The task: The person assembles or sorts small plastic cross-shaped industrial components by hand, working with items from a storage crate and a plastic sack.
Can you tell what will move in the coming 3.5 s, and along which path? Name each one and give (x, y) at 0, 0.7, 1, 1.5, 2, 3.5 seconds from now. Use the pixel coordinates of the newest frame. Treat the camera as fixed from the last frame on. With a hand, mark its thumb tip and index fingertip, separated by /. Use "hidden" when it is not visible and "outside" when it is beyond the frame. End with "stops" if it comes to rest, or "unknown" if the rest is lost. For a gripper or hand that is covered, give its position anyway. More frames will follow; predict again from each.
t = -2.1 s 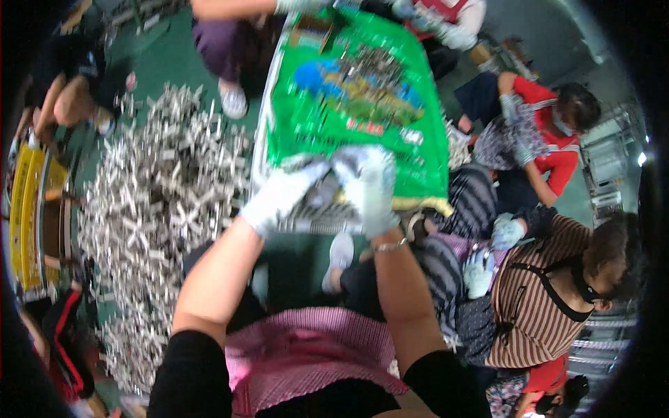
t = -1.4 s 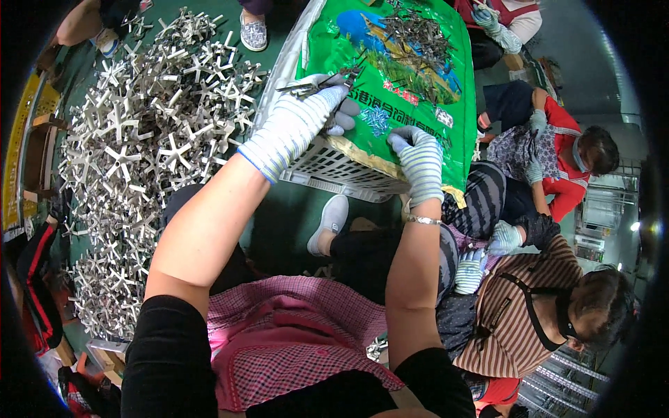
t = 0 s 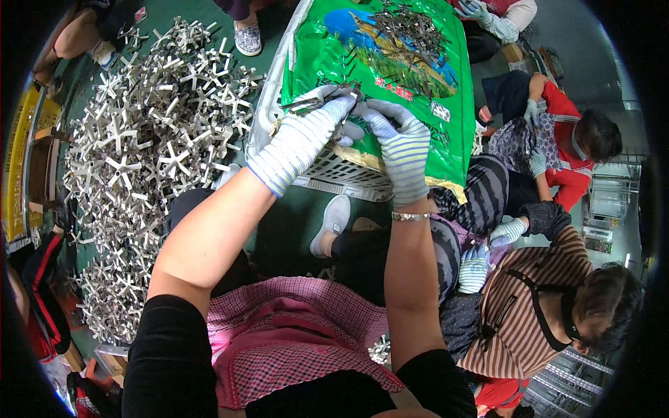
bunch of metal cross-shaped blades: (326, 98) (341, 106) (341, 121) (326, 119) (323, 117) (325, 100)
left hand: (353, 97)/(356, 96) (359, 114)/(363, 111) (356, 117)/(362, 110) (354, 118)/(361, 115) (353, 117)/(363, 113) (348, 105)/(352, 111)
right hand: (367, 113)/(369, 105) (369, 111)/(383, 96) (371, 109)/(381, 98) (392, 108)/(399, 97) (450, 104)/(452, 99) (431, 116)/(426, 112)

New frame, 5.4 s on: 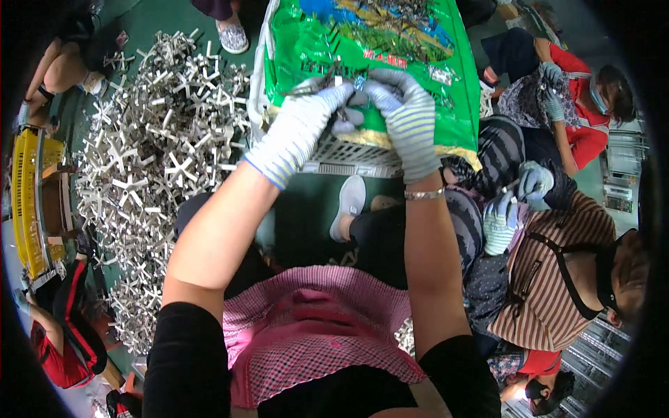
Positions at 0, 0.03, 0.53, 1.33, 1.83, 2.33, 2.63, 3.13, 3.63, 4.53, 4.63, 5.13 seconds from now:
bunch of metal cross-shaped blades: (326, 86) (331, 83) (315, 87) (320, 87) (338, 86) (321, 100) (333, 102) (325, 104) (333, 102) (307, 95) (314, 93) (310, 109)
left hand: (354, 84)/(355, 82) (357, 86)/(357, 85) (345, 86)/(348, 85) (348, 86)/(350, 86) (354, 91)/(353, 86) (352, 99)/(352, 94) (355, 103)/(351, 92) (350, 98)/(346, 87) (356, 100)/(357, 91) (336, 88)/(342, 87) (342, 88)/(347, 90) (331, 109)/(338, 109)
right hand: (374, 84)/(376, 74) (372, 87)/(374, 78) (356, 97)/(349, 87) (363, 89)/(376, 68) (363, 89)/(373, 70) (356, 86)/(354, 80) (358, 86)/(359, 81) (362, 85)/(358, 76) (376, 80)/(375, 70) (462, 84)/(464, 81) (459, 80)/(462, 75) (341, 109)/(336, 90)

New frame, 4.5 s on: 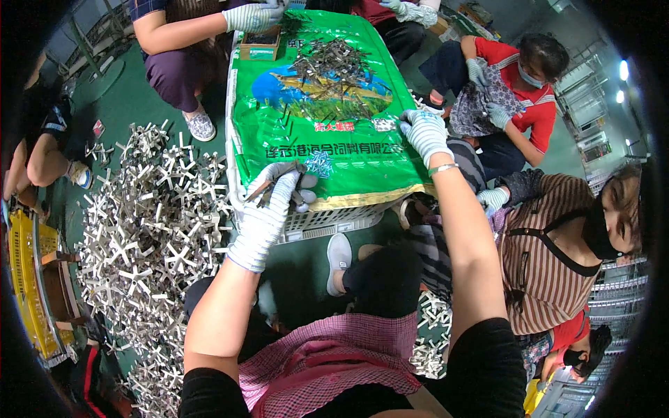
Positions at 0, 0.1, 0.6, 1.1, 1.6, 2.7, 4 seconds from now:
bunch of metal cross-shaped blades: (272, 183) (277, 180) (277, 194) (295, 187) (257, 169) (276, 176) (267, 177)
left hand: (293, 173)/(298, 168) (298, 172)/(303, 170) (294, 189)/(300, 187) (319, 183)/(323, 182) (272, 162)/(281, 161) (294, 173)/(295, 171) (288, 170)/(293, 172)
right hand: (402, 125)/(404, 121) (397, 125)/(399, 118) (302, 188)/(294, 172) (321, 169)/(322, 161) (342, 162)/(342, 154) (330, 167)/(329, 167) (300, 182)/(302, 171)

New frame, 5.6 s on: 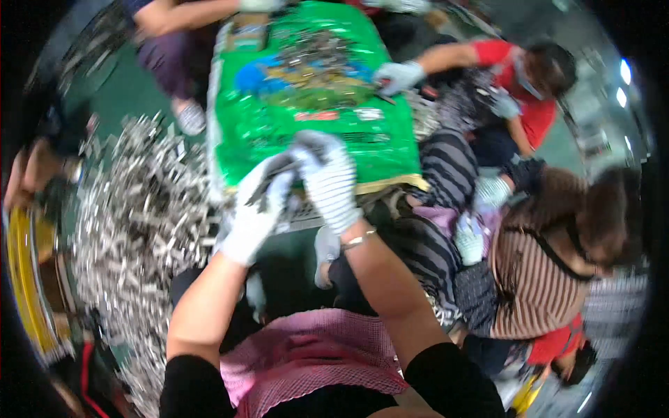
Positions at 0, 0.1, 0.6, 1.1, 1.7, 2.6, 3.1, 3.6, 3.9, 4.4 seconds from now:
bunch of metal cross-shaped blades: (272, 176) (258, 183) (264, 181) (238, 185) (241, 177) (263, 176) (258, 174) (255, 183) (296, 201) (273, 152)
left hand: (286, 177)/(285, 161) (276, 181)/(270, 165) (285, 178)/(287, 175) (264, 170)/(273, 166) (264, 169)/(270, 175) (271, 182)/(272, 179) (270, 175)/(274, 171) (271, 174)/(268, 173) (305, 202)/(307, 199) (285, 136)/(286, 137)
right hand: (293, 152)/(298, 139) (279, 158)/(283, 147) (285, 162)/(279, 148) (373, 98)/(370, 95) (272, 166)/(270, 150) (267, 181)/(269, 168) (277, 177)/(277, 160) (310, 195)/(311, 185) (322, 202)/(321, 188) (332, 187)/(337, 167)

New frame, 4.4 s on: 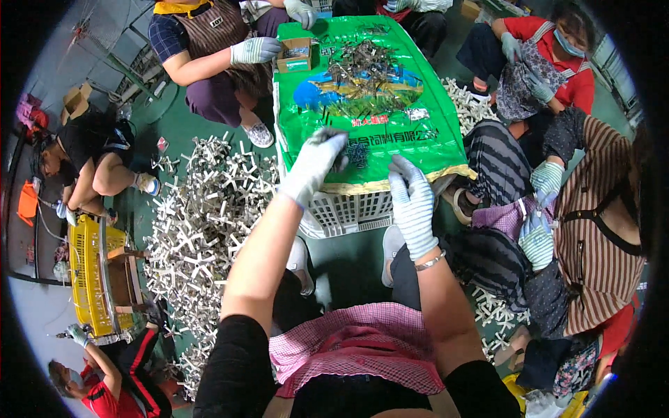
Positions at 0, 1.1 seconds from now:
left hand: (345, 137)/(347, 138) (308, 217)/(313, 203)
right hand: (388, 177)/(392, 160) (415, 199)/(412, 190)

